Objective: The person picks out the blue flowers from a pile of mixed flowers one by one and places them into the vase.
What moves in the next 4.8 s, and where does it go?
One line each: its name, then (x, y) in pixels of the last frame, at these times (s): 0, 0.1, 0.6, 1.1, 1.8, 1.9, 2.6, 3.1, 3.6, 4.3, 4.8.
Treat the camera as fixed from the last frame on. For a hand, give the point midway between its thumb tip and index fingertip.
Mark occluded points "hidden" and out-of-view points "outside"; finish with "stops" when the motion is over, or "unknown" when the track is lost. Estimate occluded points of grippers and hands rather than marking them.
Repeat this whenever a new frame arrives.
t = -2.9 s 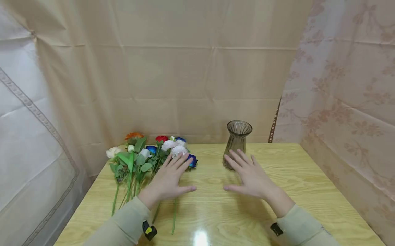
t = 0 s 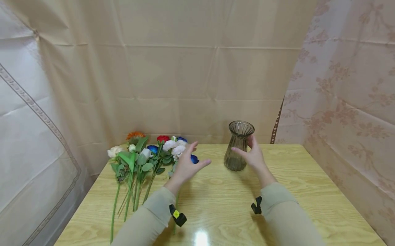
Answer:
smoky ribbed glass vase: (238, 146) (238, 146) (238, 146) (240, 150) (243, 162) (243, 164) (244, 169) stops
left hand: (205, 150) (205, 151) (206, 151) (208, 155) (205, 168) (204, 169) (202, 172) (196, 165) (190, 161) (184, 166) (182, 178)
right hand: (241, 140) (240, 140) (239, 141) (240, 146) (242, 157) (242, 159) (242, 165) stops

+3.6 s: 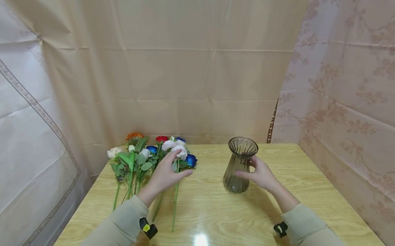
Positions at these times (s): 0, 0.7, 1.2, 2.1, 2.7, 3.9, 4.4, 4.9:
pale pink double-bloom flower stem: (179, 162) (179, 162) (179, 162) (178, 165) (177, 165) (176, 153) (179, 148) (188, 147)
left hand: (188, 159) (182, 164) (181, 176) (176, 191) (177, 192) (175, 180) (178, 174) (187, 173)

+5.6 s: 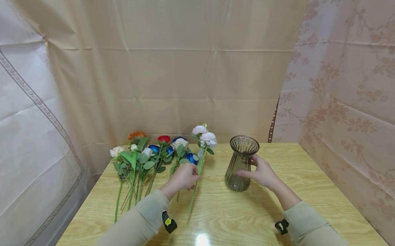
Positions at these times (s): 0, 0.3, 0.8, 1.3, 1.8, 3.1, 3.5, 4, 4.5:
pale pink double-bloom flower stem: (204, 152) (207, 157) (209, 164) (210, 168) (207, 168) stops
left hand: (199, 178) (201, 181) (201, 186) (203, 191) (203, 194) (194, 165) (186, 159) (180, 156) (175, 163)

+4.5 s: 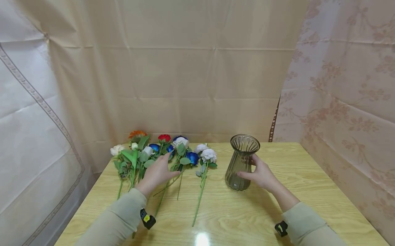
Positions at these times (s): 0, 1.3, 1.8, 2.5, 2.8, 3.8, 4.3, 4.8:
white rose with leafy stem: (178, 157) (178, 156) (178, 156) (177, 154) (177, 151) (180, 141) (186, 139) (196, 143)
left hand: (176, 161) (172, 178) (170, 181) (168, 178) (168, 176) (175, 166) (183, 164) (193, 168)

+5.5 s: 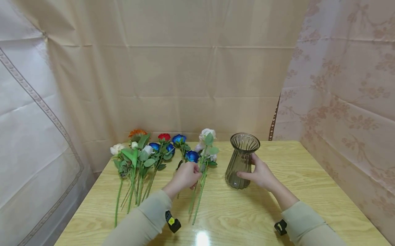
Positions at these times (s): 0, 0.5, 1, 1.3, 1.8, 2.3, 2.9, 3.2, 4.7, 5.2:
white rose with leafy stem: (206, 150) (209, 157) (213, 161) stops
left hand: (201, 174) (202, 181) (204, 185) (203, 185) (204, 178) (202, 166) (190, 160) (184, 158) (163, 169) (162, 175)

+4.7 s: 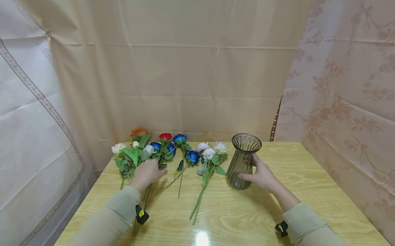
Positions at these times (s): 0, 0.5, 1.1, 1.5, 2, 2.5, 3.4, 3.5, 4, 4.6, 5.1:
red rose: (164, 145) (164, 145) (163, 146) (163, 146) (164, 145) (166, 142) (172, 131) (174, 129) (184, 129) (197, 134) (206, 140)
left hand: (164, 169) (162, 175) (160, 174) (159, 176) (159, 174) (159, 174) (165, 161) (166, 159) (176, 160) (188, 165) (196, 170)

